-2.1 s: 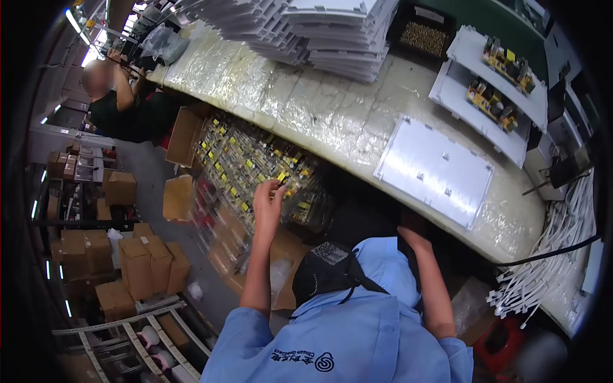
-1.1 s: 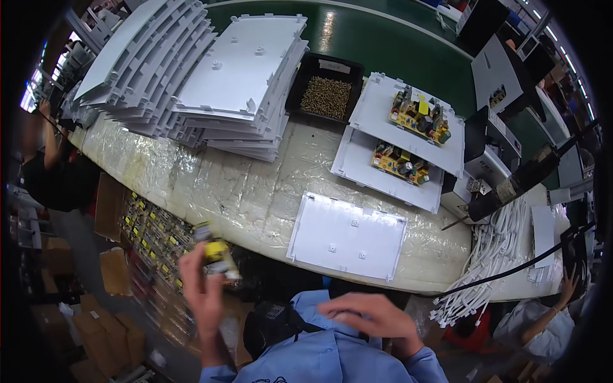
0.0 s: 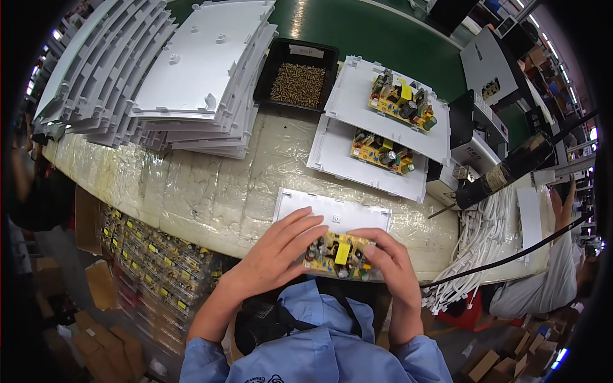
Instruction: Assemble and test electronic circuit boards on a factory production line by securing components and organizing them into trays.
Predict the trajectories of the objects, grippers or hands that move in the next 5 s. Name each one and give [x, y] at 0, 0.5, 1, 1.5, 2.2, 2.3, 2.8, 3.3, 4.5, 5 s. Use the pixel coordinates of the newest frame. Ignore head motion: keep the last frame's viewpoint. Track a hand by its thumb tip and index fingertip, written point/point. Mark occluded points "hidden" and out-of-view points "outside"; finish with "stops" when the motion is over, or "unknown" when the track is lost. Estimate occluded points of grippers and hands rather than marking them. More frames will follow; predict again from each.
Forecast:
yellow circuit board: [341, 255] [341, 238] [335, 232] [329, 235] [334, 227] [332, 228] [338, 230] [337, 230] hidden [338, 229]
left hand: [311, 269]/[325, 227] [317, 258]/[320, 213] [312, 256]/[315, 208] [308, 256]/[308, 210] [196, 282]/[185, 271] [196, 285]/[184, 274] [188, 281]/[182, 269] [200, 283]/[182, 264] [200, 283]/[192, 264] [222, 289]/[222, 275]
right hand: [363, 251]/[350, 238] [362, 258]/[370, 218] [359, 257]/[363, 215] [359, 259]/[360, 219] [351, 252]/[364, 208] [351, 252]/[364, 209] [354, 251]/[367, 215] [353, 250]/[365, 214] unknown

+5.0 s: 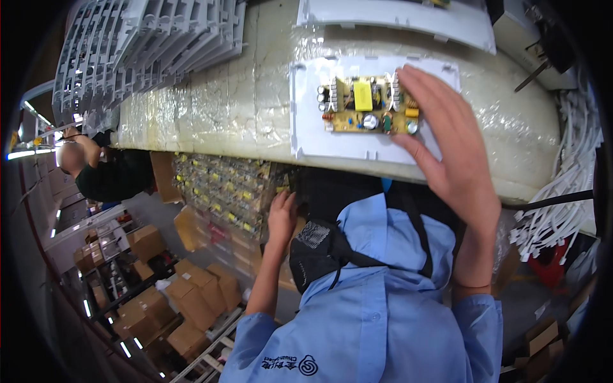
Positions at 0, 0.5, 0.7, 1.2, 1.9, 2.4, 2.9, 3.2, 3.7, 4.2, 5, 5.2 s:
yellow circuit board: [369, 104] [377, 111] [370, 112] [387, 109] [427, 121] [431, 108] [431, 106] [431, 107] [432, 107] [438, 112] [445, 111] [445, 111]
white plastic panel: [374, 108] [377, 111] [367, 108] [381, 106] [418, 119] [423, 107] [421, 106] [421, 105] [422, 104] [427, 110] [434, 108] [435, 107]
left hand: [291, 208]/[290, 193] [334, 168]/[320, 114] [353, 148]/[345, 78] [371, 145]/[364, 78] [404, 150]/[408, 85] [410, 140]/[412, 71] [407, 140]/[413, 72] unknown

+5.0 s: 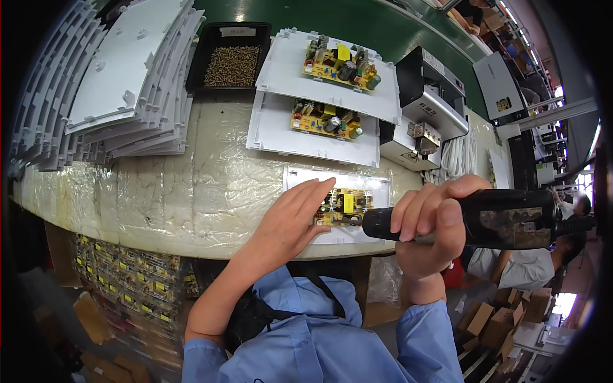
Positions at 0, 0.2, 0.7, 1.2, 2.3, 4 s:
yellow circuit board: [345, 207] [345, 207] [346, 207] [345, 209] [347, 229] hidden
white plastic panel: [337, 206] [337, 206] [338, 205] [336, 210] [339, 224] hidden
black electric screwdriver: [460, 220] [455, 228] [446, 250] [527, 160] [465, 209] [465, 119]
right hand: [453, 207]/[458, 180] [449, 218]/[455, 189] [388, 261]/[420, 230] [529, 126]/[528, 125] [441, 201]/[458, 184] [465, 228]/[466, 227]

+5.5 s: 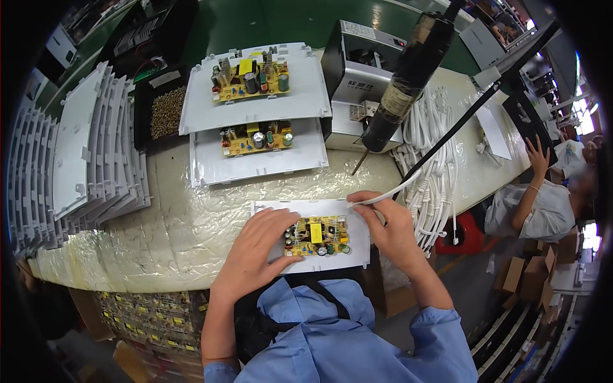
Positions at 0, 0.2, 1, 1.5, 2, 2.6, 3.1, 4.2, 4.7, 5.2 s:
yellow circuit board: [316, 237] [320, 236] [311, 242] [305, 237] [426, 292] [508, 111] [467, 98] hidden hidden hidden
white plastic panel: [311, 237] [314, 235] [308, 237] [303, 234] [412, 284] [526, 113] [490, 128] stops
white power cable: [418, 178] [414, 186] [396, 197] [394, 195] [489, 220] [482, 145] hidden hidden hidden hidden
white plastic panel: [79, 139] [79, 139] [79, 139] [79, 139] [79, 139] [79, 139] [79, 139] [268, 280] [263, 273] [191, 284]
left hand: [300, 261]/[295, 217] [303, 261]/[299, 215] [297, 264]/[292, 220] [292, 264]/[288, 218] [245, 237]/[237, 213] [259, 227]/[261, 211] [273, 229]/[273, 212] [240, 336]/[228, 339] [247, 320]/[240, 318] [263, 322]/[262, 308]
right hand: [363, 207]/[356, 196] [354, 219]/[349, 210] [345, 231]/[345, 220] [341, 227]/[339, 216] [460, 263]/[460, 253] [521, 119]/[521, 124] [496, 126]/[497, 120] [331, 217]/[323, 210] [352, 225]/[341, 213] [275, 297]/[252, 265]

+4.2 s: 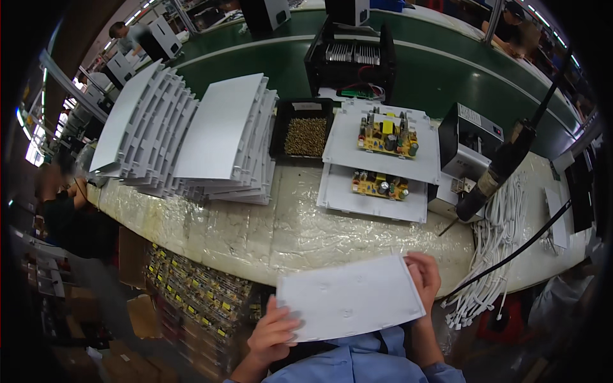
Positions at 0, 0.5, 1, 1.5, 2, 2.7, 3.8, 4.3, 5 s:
white plastic panel: [350, 298] [353, 290] [286, 279] [352, 255] [360, 251] [357, 248] [359, 257] stops
yellow circuit board: hidden hidden hidden hidden hidden [229, 277] [355, 254] [364, 257] [364, 258]
left hand: [297, 336]/[286, 335] [311, 325]/[307, 321] [324, 332]/[334, 318] [375, 305]/[380, 279] [230, 294]/[226, 291] [238, 276]/[233, 275] [353, 274]/[348, 264] [348, 278]/[346, 239] [347, 279]/[353, 238]
right hand: [411, 267]/[407, 259] [427, 275]/[422, 264] [345, 314]/[338, 284] [416, 268]/[422, 244] [403, 260]/[402, 246] [401, 261]/[399, 249] [389, 281]/[393, 263] [381, 281]/[391, 251] [388, 277]/[387, 248]

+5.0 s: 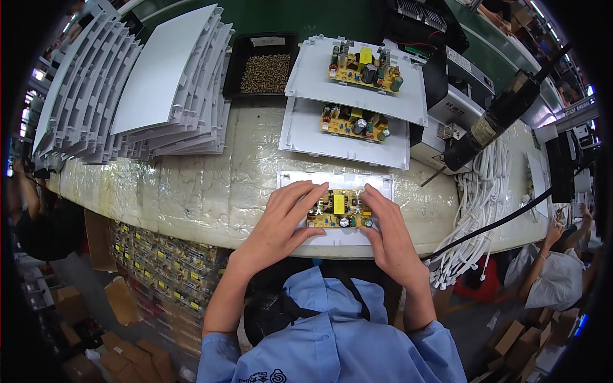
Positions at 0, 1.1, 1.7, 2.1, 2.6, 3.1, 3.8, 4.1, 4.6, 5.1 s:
black electric screwdriver: [491, 122] [554, 160] [517, 215] [497, 210] [486, 241] [558, 180] [478, 224] [471, 235] [521, 219] [540, 187]
white plastic panel: [334, 208] [359, 207] [360, 204] [359, 206] [359, 204] [366, 208] [367, 205] [367, 205] [365, 208] [369, 223]
yellow circuit board: [339, 209] [363, 207] [366, 203] [366, 204] [366, 203] [373, 206] [374, 206] [374, 205] [372, 209] [377, 224]
left hand: [321, 235]/[326, 185] [342, 229]/[351, 183] [346, 226]/[354, 179] [346, 228]/[356, 179] [346, 226]/[356, 178] [352, 227]/[363, 182] [356, 226]/[367, 178] [355, 226]/[365, 178] [353, 228]/[362, 183] [356, 242]/[367, 203]
right hand: [368, 231]/[365, 197] [557, 130]/[556, 117] [526, 201]/[521, 161] [479, 200]/[484, 163] [395, 237]/[423, 220] [563, 146]/[565, 134] [461, 217]/[470, 180] [412, 229]/[441, 196] [507, 199]/[515, 178] [536, 150]/[539, 140]

